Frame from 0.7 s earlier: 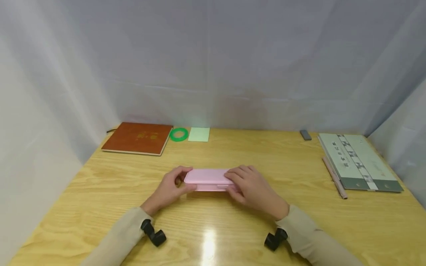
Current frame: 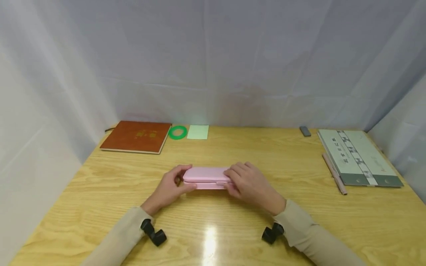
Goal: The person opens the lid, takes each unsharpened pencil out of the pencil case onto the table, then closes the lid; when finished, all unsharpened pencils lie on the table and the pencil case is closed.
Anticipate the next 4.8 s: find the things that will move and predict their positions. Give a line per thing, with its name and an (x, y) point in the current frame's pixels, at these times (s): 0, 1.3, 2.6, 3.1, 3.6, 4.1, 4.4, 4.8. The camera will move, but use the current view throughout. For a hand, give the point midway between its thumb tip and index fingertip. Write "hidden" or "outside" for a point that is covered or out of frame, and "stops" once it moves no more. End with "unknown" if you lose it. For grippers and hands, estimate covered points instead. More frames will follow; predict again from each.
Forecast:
pink pencil case: (214, 178) (222, 176) stops
red striped pencil: hidden (220, 173) (271, 174) (287, 180) stops
dark blue striped pencil: hidden (223, 179) (223, 179) (223, 179) (223, 179) (225, 178) (281, 184) (292, 187)
right hand: (219, 178) (224, 166) (279, 177) (282, 178) (227, 180) (233, 177) (279, 184) (293, 187)

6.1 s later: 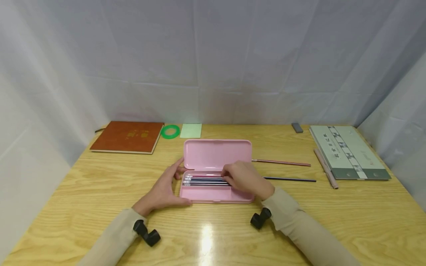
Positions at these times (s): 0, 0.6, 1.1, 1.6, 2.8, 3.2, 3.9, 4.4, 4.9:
red striped pencil: (282, 163) (282, 163) (281, 162) (285, 177) stops
red striped pencil: (218, 176) (265, 173) (284, 178) stops
dark blue striped pencil: (217, 179) (217, 179) (217, 179) (217, 179) (218, 179) (267, 181) (285, 185) stops
right hand: (217, 176) (262, 173) (271, 168) (272, 179) (228, 176) (271, 180) (288, 181) (252, 173) (224, 177)

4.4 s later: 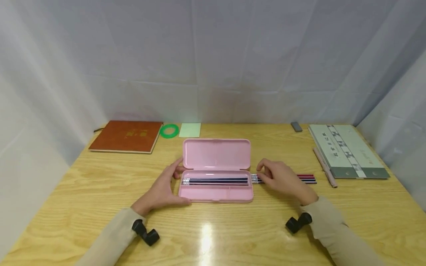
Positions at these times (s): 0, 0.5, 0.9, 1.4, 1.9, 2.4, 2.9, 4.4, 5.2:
dark blue striped pencil: (216, 179) (216, 179) (222, 172) (276, 183) (284, 187) stops
dark blue striped pencil: (215, 182) (215, 182) (215, 182) (215, 182) (215, 182) (215, 182) (216, 180) (284, 187) (285, 186)
right hand: (251, 173) (223, 176) (227, 172) (278, 182) (285, 186) (252, 178) (222, 178) (272, 184) (224, 179)

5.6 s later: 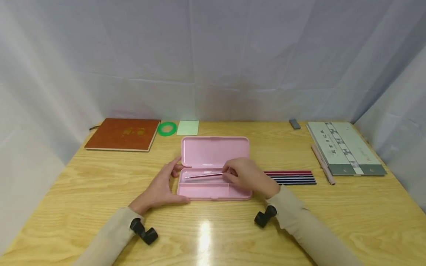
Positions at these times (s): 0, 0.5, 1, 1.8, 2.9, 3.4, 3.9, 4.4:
red striped pencil: (217, 174) (276, 184) (287, 188) (284, 186) stops
teal green pencil: hidden hidden hidden hidden (275, 186) (289, 191) (285, 188) (285, 188)
right hand: (218, 174) (274, 184) (285, 188) (223, 184) (278, 187) (286, 191) (258, 178) (241, 146)

